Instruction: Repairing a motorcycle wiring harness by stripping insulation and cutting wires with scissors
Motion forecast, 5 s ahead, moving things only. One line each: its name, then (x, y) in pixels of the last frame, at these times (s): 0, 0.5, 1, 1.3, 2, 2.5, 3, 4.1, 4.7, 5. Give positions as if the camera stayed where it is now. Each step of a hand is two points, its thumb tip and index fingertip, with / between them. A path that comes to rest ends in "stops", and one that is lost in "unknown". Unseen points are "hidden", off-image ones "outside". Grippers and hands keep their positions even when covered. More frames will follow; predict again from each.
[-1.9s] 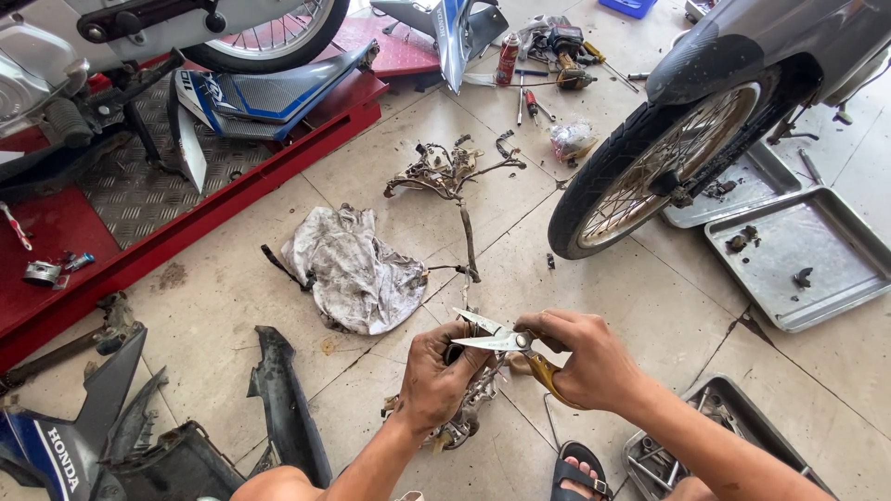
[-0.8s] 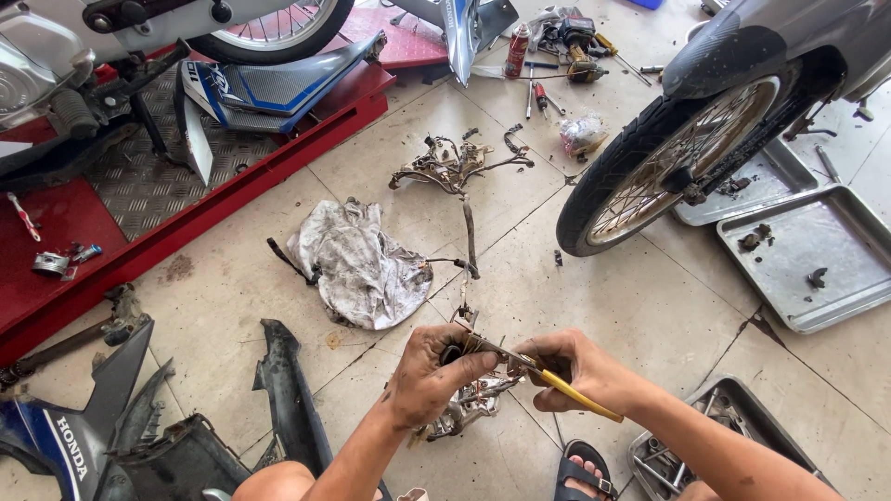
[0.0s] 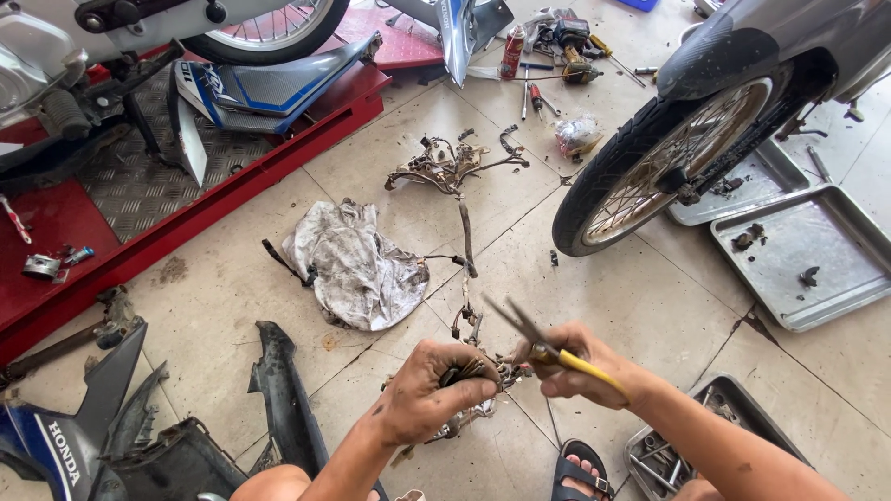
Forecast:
yellow-handled scissors: (546, 351) (531, 355) (521, 354) (531, 367) (521, 347) (529, 352) (543, 338) (529, 339) stops
motorcycle wiring harness: (471, 356) (458, 350) (460, 350) (460, 351) (462, 349) (464, 350) (462, 336) (467, 348) (464, 341) (463, 342)
left hand: (496, 395)/(497, 395) (497, 359)/(491, 356) (496, 352)/(495, 354) (505, 363)/(496, 365) (498, 345)/(500, 352) (517, 357)/(494, 361) (507, 332)/(478, 361) (498, 334)/(499, 326) (505, 339)/(501, 325) (498, 338)/(497, 322)
right hand: (548, 388)/(518, 366) (521, 375)/(516, 346) (508, 376)/(502, 348) (527, 411)/(505, 375) (509, 373)/(508, 337) (509, 382)/(504, 351) (517, 370)/(509, 338) (519, 366)/(528, 318) (515, 364)/(524, 330) (514, 363)/(523, 331)

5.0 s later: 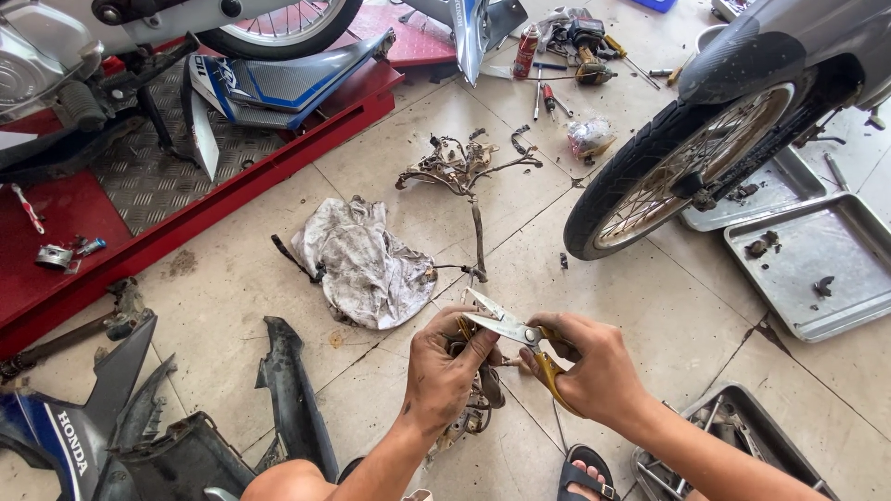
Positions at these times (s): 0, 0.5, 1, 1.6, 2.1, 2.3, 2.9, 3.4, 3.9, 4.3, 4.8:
yellow-handled scissors: (530, 335) (528, 339) (529, 339) (528, 339) (526, 339) (525, 338) (533, 346) (543, 356) (530, 349) (533, 356) (534, 364)
left hand: (500, 336)/(499, 321) (500, 340)/(501, 329) (500, 343)/(504, 335) (502, 344)/(501, 333) (503, 343)/(499, 333) (504, 343)/(499, 332) (499, 345)/(506, 345) (500, 359)/(506, 352) (498, 353)/(502, 355) (498, 355)/(498, 362) (492, 360)/(492, 363)
right hand: (515, 362)/(525, 329) (516, 364)/(524, 328) (514, 357)/(529, 315) (512, 361)/(525, 318) (516, 361)/(521, 321) (511, 361)/(519, 324) (518, 367)/(520, 344) (539, 398)/(519, 375) (519, 365)/(516, 343) (534, 395)/(516, 365) (534, 409)/(506, 374)

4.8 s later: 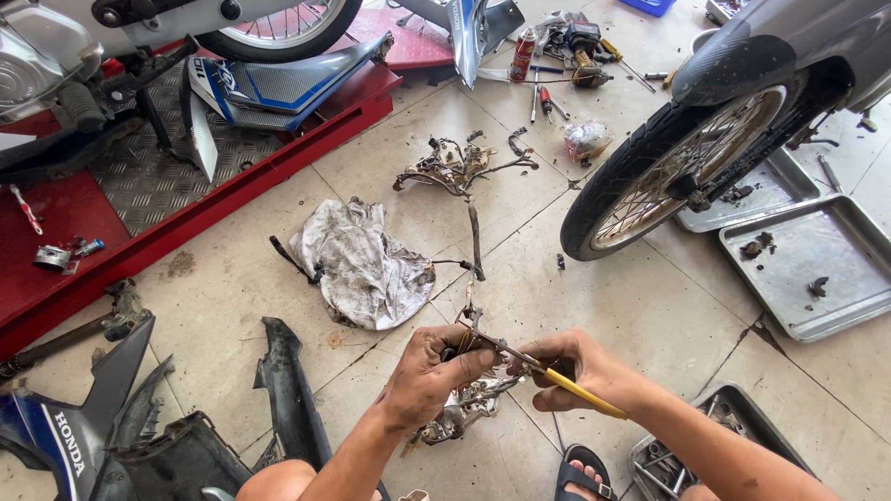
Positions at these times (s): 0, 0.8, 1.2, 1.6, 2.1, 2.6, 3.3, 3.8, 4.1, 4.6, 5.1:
yellow-handled scissors: (536, 366) (525, 342) (519, 351) (517, 346) (523, 351) (547, 337) (525, 335) (636, 288) (584, 304) (527, 344) (522, 337)
left hand: (494, 361)/(494, 365) (489, 339)/(493, 352) (489, 339)/(490, 334) (486, 343)/(484, 342) (522, 361)/(497, 343) (508, 335)/(472, 353) (487, 337)/(484, 319) (481, 333)/(484, 328) (471, 340)/(483, 307) (486, 332)/(488, 316) (492, 338)/(494, 324)
right hand: (536, 411)/(507, 376) (514, 369)/(521, 336) (503, 376)/(513, 350) (511, 365)/(514, 339) (508, 385)/(508, 350) (519, 364)/(520, 333) (524, 354)/(535, 307) (608, 285)/(611, 261) (551, 324)/(567, 285) (518, 365)/(523, 329) (520, 359)/(531, 320)

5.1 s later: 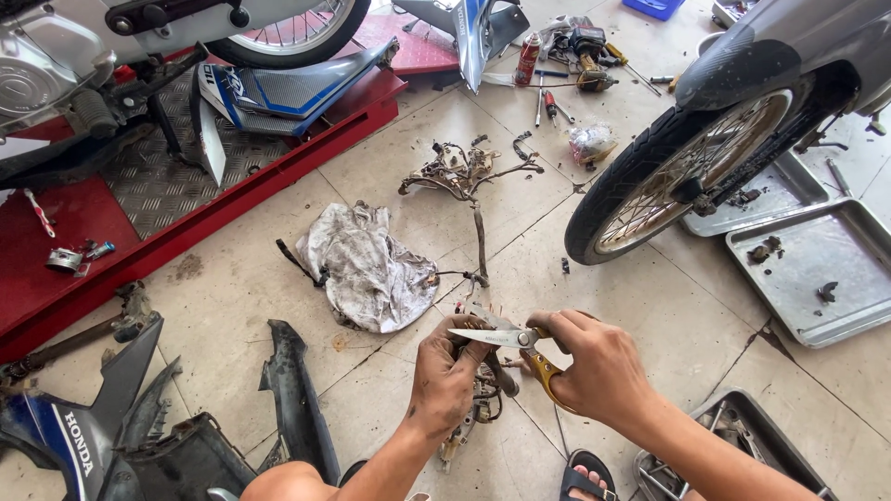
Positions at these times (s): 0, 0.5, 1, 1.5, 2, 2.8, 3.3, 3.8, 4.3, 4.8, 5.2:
left hand: (493, 339)/(495, 325) (496, 333)/(502, 334) (496, 342)/(494, 331) (498, 341)/(501, 328) (500, 338)/(501, 328) (499, 343)/(505, 336) (500, 341)/(508, 340) (501, 343)/(510, 344) (501, 347)/(500, 337) stops
right hand: (522, 360)/(532, 321) (532, 357)/(533, 319) (524, 362)/(529, 321) (523, 362)/(528, 320) (555, 350)/(530, 314) (525, 352)/(533, 316) (527, 353)/(535, 318) (527, 353)/(534, 318) (534, 351)/(535, 318) (530, 356)/(531, 320) (526, 359)/(530, 321)

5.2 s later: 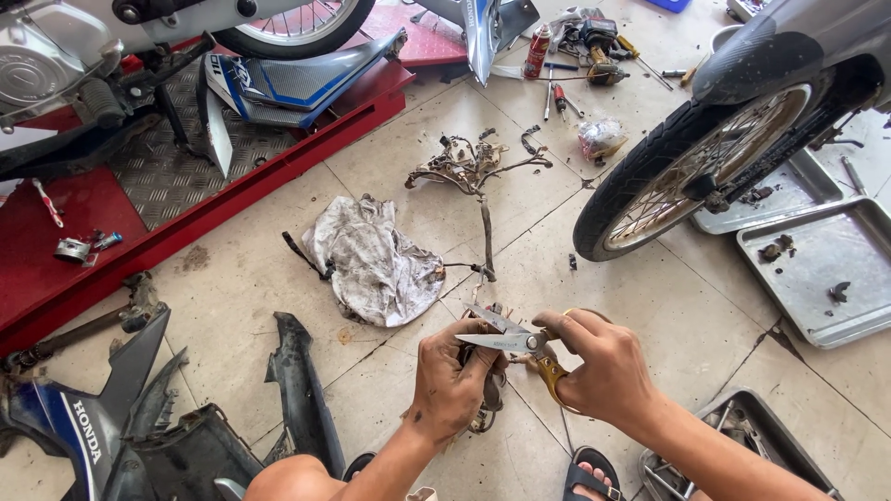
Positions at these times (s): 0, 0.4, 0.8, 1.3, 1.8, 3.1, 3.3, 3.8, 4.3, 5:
yellow-handled scissors: (532, 342) (532, 341) (533, 343) (538, 355) (545, 353) (534, 346) (530, 344) (526, 342) (536, 360) (579, 312)
left hand: (502, 343)/(508, 333) (501, 343)/(510, 340) (499, 344)/(509, 344) (505, 345)/(499, 358) (505, 353)/(511, 349) (501, 344)/(495, 335) (499, 341)/(492, 336) (499, 339)/(496, 335) (502, 351)/(500, 349) (485, 340)/(487, 327)
right hand: (531, 357)/(535, 319) (531, 353)/(538, 317) (532, 354)/(536, 319) (534, 396)/(519, 360) (530, 387)/(522, 352) (524, 363)/(529, 328) (517, 366)/(523, 331) (517, 363)/(519, 338) (524, 399)/(516, 371) (555, 343)/(568, 293)

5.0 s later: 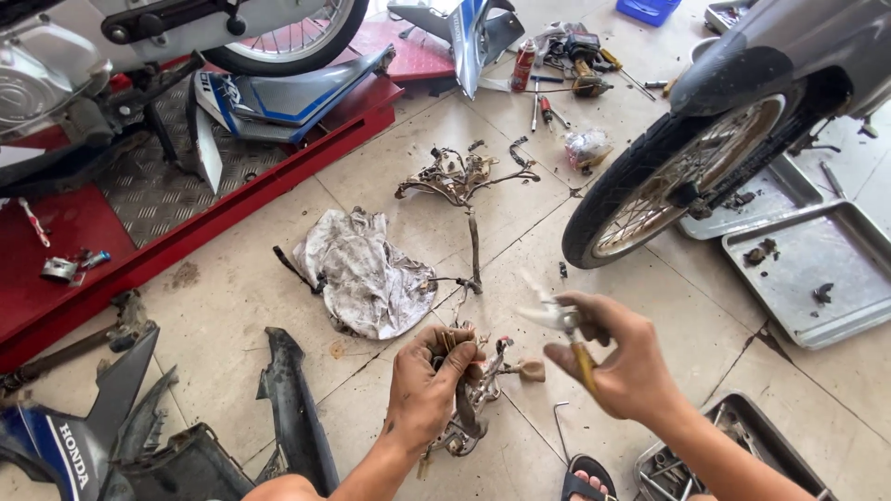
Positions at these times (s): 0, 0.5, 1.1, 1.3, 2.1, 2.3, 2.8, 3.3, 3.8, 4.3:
yellow-handled scissors: (565, 320) (522, 351) stops
left hand: (475, 350)/(476, 338) (487, 353)/(482, 341) (495, 356)/(495, 349) (480, 353)/(481, 344) (488, 353)/(490, 343) (489, 354)/(494, 345) (491, 358)/(499, 352) stops
right hand: (543, 351)/(554, 302) (517, 370)/(520, 309) (533, 362)/(522, 319) (538, 363)/(522, 321) (538, 367)/(516, 322) (532, 367)/(515, 327) (540, 360)/(518, 322) stops

